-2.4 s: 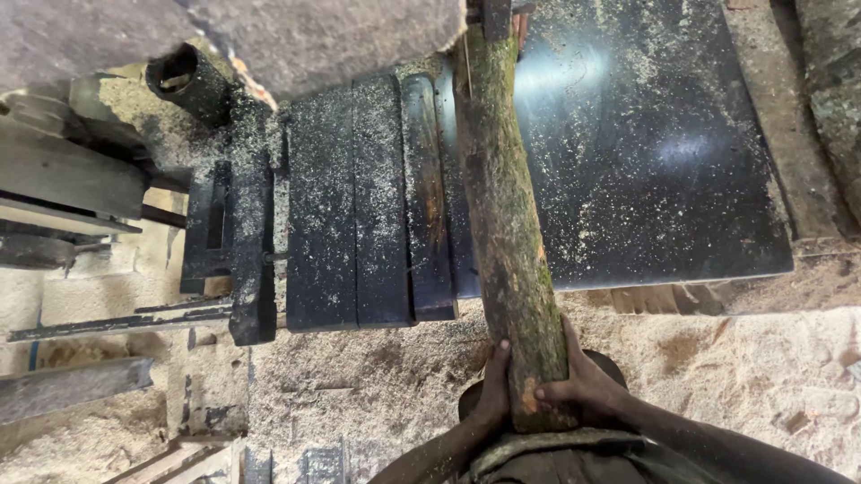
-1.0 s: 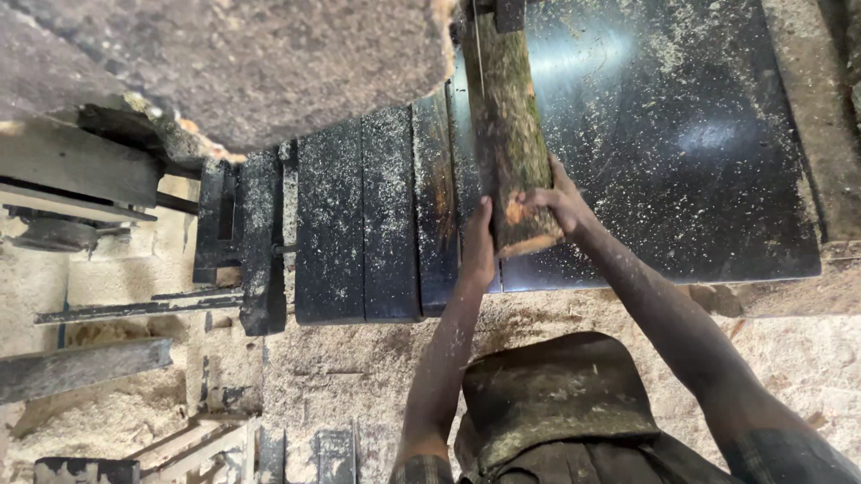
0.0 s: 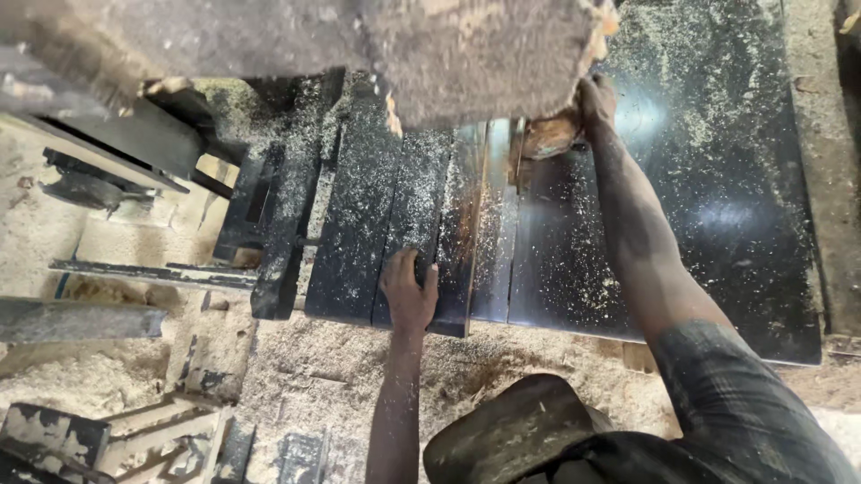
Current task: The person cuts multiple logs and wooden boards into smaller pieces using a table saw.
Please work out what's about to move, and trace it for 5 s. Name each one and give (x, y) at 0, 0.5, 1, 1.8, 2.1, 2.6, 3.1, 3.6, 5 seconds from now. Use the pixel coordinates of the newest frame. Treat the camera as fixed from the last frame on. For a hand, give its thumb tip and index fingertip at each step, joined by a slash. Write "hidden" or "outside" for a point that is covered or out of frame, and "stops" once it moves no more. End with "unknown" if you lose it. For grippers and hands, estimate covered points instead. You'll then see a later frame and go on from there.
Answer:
mossy log with white lichen patches: (552, 132) (607, 69) (607, 69) (550, 439) (538, 419) (531, 359) (529, 313) (538, 264) (542, 179)
left hand: (434, 265)/(414, 248) (433, 260)/(412, 243) (507, 294)/(480, 266) outside outside outside outside/(478, 459) (520, 466)/(484, 409) (501, 281)/(490, 259)
right hand: (578, 76)/(579, 79) (740, 177)/(742, 180) (748, 247)/(802, 222) outside outside outside outside/(572, 462) (535, 461)/(579, 405) (565, 261)/(584, 236)

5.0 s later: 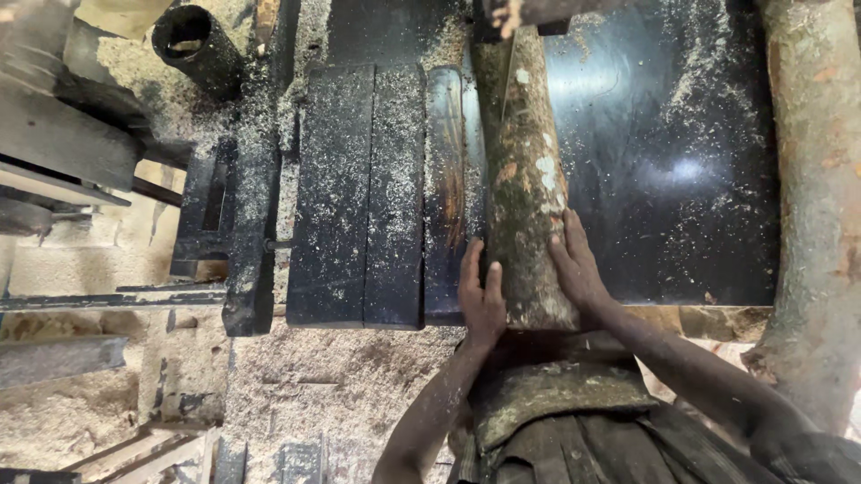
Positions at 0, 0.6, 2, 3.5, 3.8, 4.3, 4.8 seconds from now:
mossy log with white lichen patches: (522, 155) (516, 129) (564, 84) (489, 399) (489, 364) (487, 317) (487, 285)
left hand: (494, 264)/(479, 242) (457, 189)/(453, 172) (395, 243)/(375, 229) outside outside outside outside/(472, 477)
right hand: (555, 237)/(570, 210) (554, 173)/(566, 153) (658, 92)/(691, 80) outside outside/(507, 478) outside/(508, 419) (471, 465)/(511, 385)

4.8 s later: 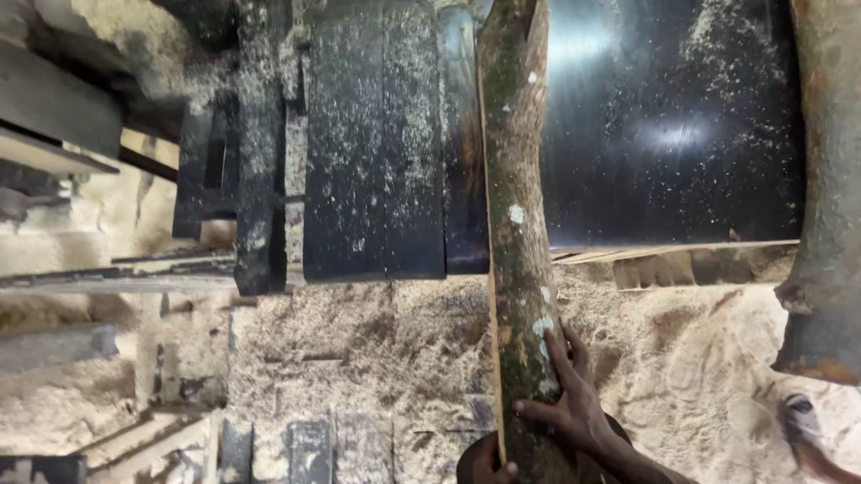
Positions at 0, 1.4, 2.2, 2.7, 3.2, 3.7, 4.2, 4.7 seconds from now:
mossy log with white lichen patches: (519, 229) (531, 207) (558, 67) (541, 66) (547, 25) outside hidden hidden
gray log with orange patches: (831, 181) (831, 181) (831, 181) (831, 181) (831, 181) (652, 160) (595, 264) (551, 352)
left hand: (511, 456)/(510, 428) (509, 391)/(520, 372) (543, 235)/(525, 202) (524, 148)/(504, 121) (518, 83)/(470, 71) (645, 326)/(635, 310) outside outside
right hand: (518, 407)/(551, 328) (639, 212)/(622, 201) (647, 226)/(625, 231) (636, 218)/(620, 226) outside (641, 374)/(674, 330) outside/(661, 471) outside

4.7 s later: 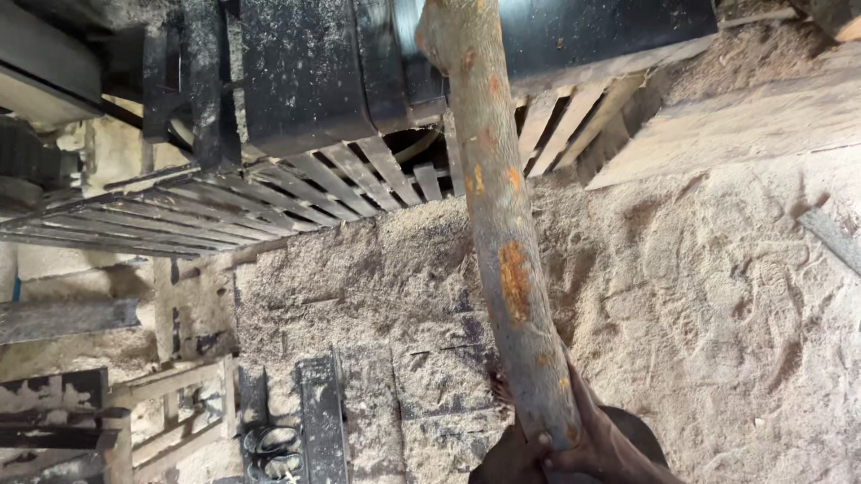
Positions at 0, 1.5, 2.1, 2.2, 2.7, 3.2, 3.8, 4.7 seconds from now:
gray log with orange patches: (498, 208) (474, 97) (465, 63) (462, 51) (452, 5) outside outside outside
left hand: (543, 430)/(544, 390) (508, 268)/(501, 246) (493, 213)/(495, 204) (491, 202)/(493, 193) (482, 144)/(481, 144) (476, 72)/(486, 80) outside/(463, 13) outside
right hand: (548, 450)/(567, 350) (509, 287)/(529, 211) (495, 243)/(518, 169) (493, 231)/(515, 158) (481, 160)/(505, 99) (478, 100)/(499, 42) (464, 13)/outside outside

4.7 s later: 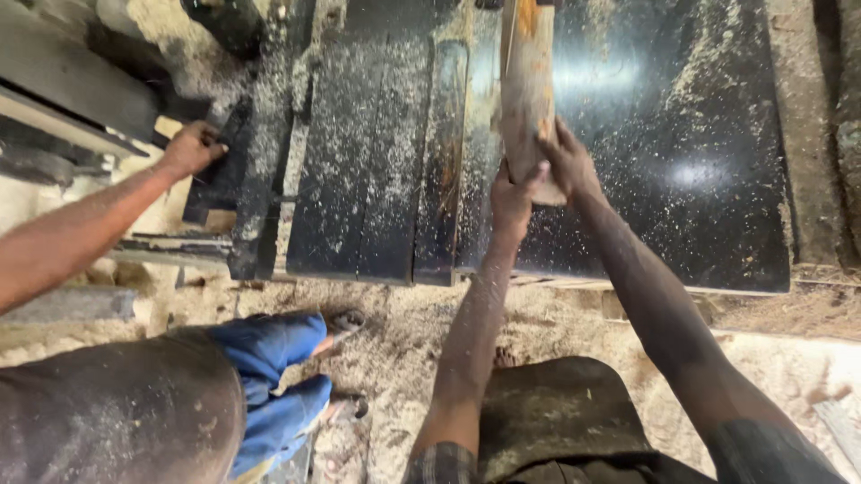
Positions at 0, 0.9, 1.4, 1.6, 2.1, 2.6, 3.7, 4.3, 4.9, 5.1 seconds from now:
gray log with orange patches: (529, 87) (637, 218) (563, 437) (537, 447) (524, 397) (514, 365) (515, 256) (527, 207) (538, 131) (542, 103)
left hand: (542, 175)/(524, 165) (571, 309)/(549, 274) outside outside outside outside (522, 456)/(522, 414) (538, 370)/(511, 326) (544, 240)/(525, 213) (523, 208)/(517, 191)
right hand: (541, 139)/(560, 120) (629, 337)/(685, 279) outside/(598, 459) outside/(575, 477) outside/(560, 446) outside/(553, 412) (527, 434)/(556, 379) (536, 351)/(564, 304) (542, 227)/(573, 191) (547, 176)/(573, 147)

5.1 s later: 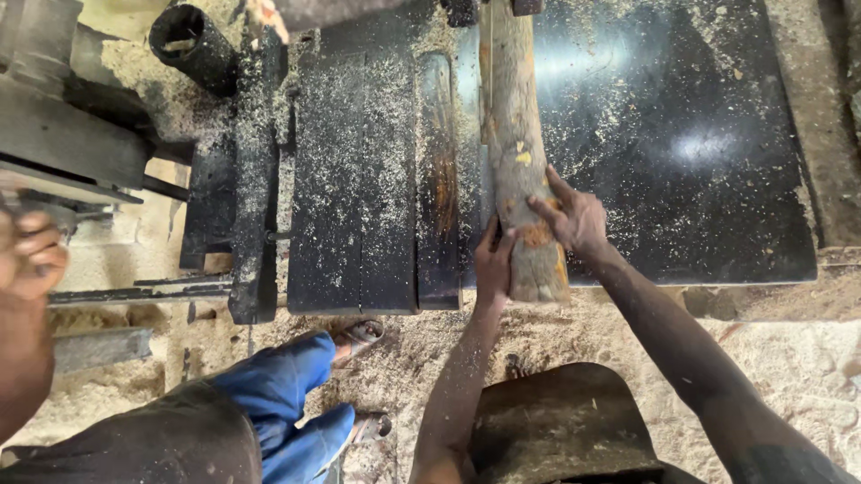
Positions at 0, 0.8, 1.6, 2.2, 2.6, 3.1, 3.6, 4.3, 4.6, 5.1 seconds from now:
gray log with orange patches: (517, 128) (535, 133) (492, 414) (479, 382) (474, 354) (480, 344) (476, 332) (483, 307) (488, 278) (490, 218)
left hand: (511, 234)/(503, 216) (486, 257)/(478, 240) outside outside outside outside outside outside outside/(513, 452) (520, 421)/(519, 383)
right hand: (531, 198)/(554, 166) (549, 164)/(563, 128) outside outside outside outside/(523, 468) outside/(523, 453) outside/(528, 414) (510, 445)/(530, 377) (522, 341)/(531, 306)

